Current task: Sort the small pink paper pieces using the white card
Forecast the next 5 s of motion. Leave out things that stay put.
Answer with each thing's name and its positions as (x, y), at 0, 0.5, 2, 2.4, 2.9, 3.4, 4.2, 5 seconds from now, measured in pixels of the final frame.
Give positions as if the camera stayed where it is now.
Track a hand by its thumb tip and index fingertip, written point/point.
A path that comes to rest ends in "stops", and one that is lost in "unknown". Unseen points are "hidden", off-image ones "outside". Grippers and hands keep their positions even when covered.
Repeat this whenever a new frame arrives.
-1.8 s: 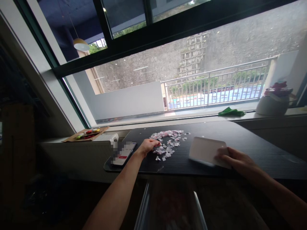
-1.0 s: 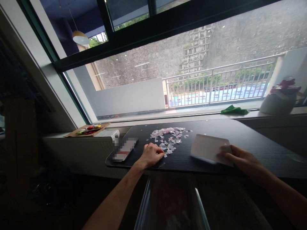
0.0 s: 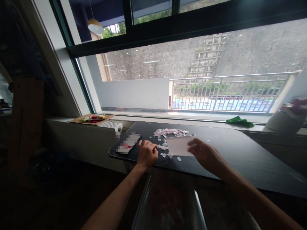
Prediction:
white card: (181, 146) (188, 146) (208, 153) (230, 160) (235, 168) (219, 162) (218, 161) (216, 152)
left hand: (155, 149)/(158, 148) (156, 150)/(159, 149) (173, 156)/(173, 157) (172, 156)/(173, 157) (172, 156)/(173, 157) (176, 153)/(174, 155) (179, 153)/(177, 155) (171, 149)/(173, 150)
right hand: (194, 148)/(189, 146) (197, 149)/(194, 146) (222, 156)/(220, 155) (245, 164)/(243, 160) (248, 173)/(243, 167) (230, 165)/(227, 161) (228, 164)/(226, 160) (225, 157)/(225, 154)

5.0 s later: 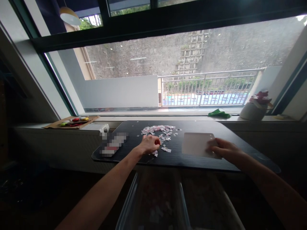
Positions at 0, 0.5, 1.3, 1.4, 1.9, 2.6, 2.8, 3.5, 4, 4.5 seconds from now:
white card: (198, 144) (184, 140) (192, 139) (191, 139) (195, 141) (201, 143) (203, 142) (203, 144) (197, 141) (198, 138)
left hand: (159, 146)/(160, 147) (160, 150)/(162, 153) (158, 143)/(160, 145) (156, 143)/(160, 143) (161, 145)/(163, 147) (180, 150)/(179, 152) (179, 148)/(178, 151) (177, 146)/(176, 150) (169, 142)/(174, 142) (144, 143)/(147, 143)
right hand: (206, 147)/(206, 145) (192, 143)/(191, 141) (199, 142)/(198, 140) (199, 143)/(198, 141) (203, 144)/(203, 142) (212, 146)/(212, 146) (213, 145)/(213, 146) (213, 148)/(213, 147) (206, 145)/(206, 144) (207, 142)/(207, 140)

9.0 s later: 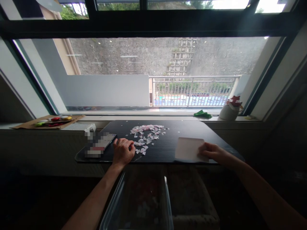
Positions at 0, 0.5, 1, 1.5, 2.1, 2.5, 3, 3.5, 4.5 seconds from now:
white card: (190, 149) (160, 145) (163, 141) (161, 137) (166, 135) (164, 138) (162, 141) (164, 141) (179, 140)
right hand: (200, 154)/(201, 151) (168, 147)/(169, 146) (170, 144)/(169, 143) (167, 139)/(166, 137) (172, 138)/(171, 137) (171, 141)/(171, 140) (169, 143)/(169, 142) (171, 144)/(170, 143) (186, 142)/(186, 143)

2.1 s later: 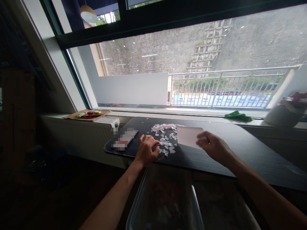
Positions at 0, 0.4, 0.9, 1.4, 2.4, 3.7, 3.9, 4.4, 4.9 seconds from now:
white card: (190, 137) (188, 139) (185, 143) (188, 143) (207, 144) (202, 145) (184, 148) (188, 145) (183, 147)
right hand: (198, 141)/(196, 139) (196, 144)/(196, 142) (194, 146)/(194, 145) (197, 147)/(196, 146) (217, 148)/(217, 148) (215, 151)/(214, 149) (195, 150)/(194, 150) (198, 148)/(198, 147) (194, 150)/(194, 150)

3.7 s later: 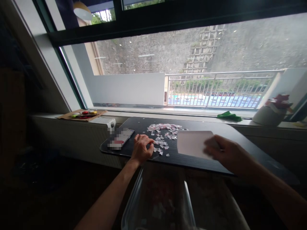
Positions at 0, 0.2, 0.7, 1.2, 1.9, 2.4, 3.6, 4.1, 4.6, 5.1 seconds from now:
white card: (194, 144) (177, 146) (181, 144) (177, 146) (177, 146) (189, 142) (177, 150) (175, 154) (204, 147) (182, 145)
right hand: (205, 149)/(205, 147) (187, 148)/(186, 148) (190, 147)/(190, 146) (187, 148)/(187, 148) (187, 149)/(186, 148) (199, 147)/(199, 146) (184, 154)/(184, 151) (184, 157)/(184, 154) (214, 152)/(215, 151) (191, 149)/(190, 148)

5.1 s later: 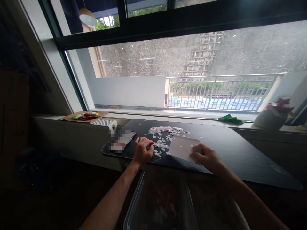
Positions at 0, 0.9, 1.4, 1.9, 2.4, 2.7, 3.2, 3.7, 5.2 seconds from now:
white card: (184, 148) (177, 143) (177, 147) (176, 148) (176, 146) (174, 145) (177, 151) (173, 150) (176, 149)
left hand: (152, 146)/(155, 145) (153, 148)/(157, 149) (155, 153)/(158, 152) (154, 148)/(156, 148) (150, 145)/(153, 146) stops
right hand: (193, 152)/(193, 152) (184, 148)/(183, 147) (186, 150)/(183, 149) (184, 150)/(182, 149) (184, 149)/(182, 148) (182, 148)/(182, 148) (185, 155)/(184, 154) (182, 153)/(181, 152) (185, 151)/(183, 149)

